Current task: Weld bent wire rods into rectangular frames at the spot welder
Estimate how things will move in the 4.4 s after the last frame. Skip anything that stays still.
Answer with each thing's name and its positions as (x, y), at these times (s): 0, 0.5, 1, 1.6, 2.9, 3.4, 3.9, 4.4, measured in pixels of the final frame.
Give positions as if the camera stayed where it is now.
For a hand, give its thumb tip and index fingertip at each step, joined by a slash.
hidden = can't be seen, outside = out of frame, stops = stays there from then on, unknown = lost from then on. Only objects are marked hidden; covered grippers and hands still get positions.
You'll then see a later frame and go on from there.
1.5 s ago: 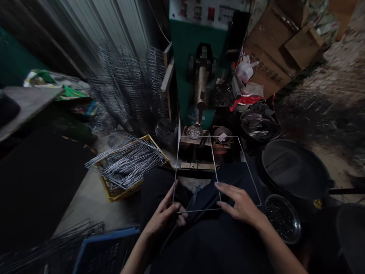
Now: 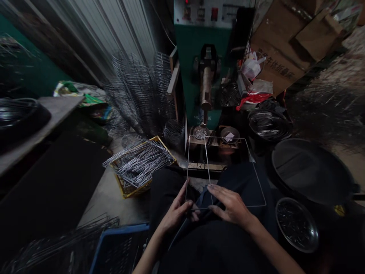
rectangular wire frame: (222, 172) (222, 172) (222, 171) (222, 171) (216, 168) (217, 168) (217, 167) (213, 167)
straight metal rod: (208, 169) (211, 169) (204, 169) (204, 168) (232, 166) (216, 165) stops
left hand: (193, 200)/(187, 181) (192, 200)/(187, 182) (193, 200)/(188, 181) (193, 199)/(187, 181) (189, 194)/(183, 178) (191, 194)/(184, 178) (188, 195)/(181, 176) (180, 200)/(174, 180)
right hand: (212, 208)/(207, 188) (212, 206)/(207, 186) (207, 206)/(202, 186) (206, 206)/(203, 187) (230, 194)/(227, 179) (224, 196)/(220, 181) (221, 201)/(214, 185) (221, 204)/(212, 187)

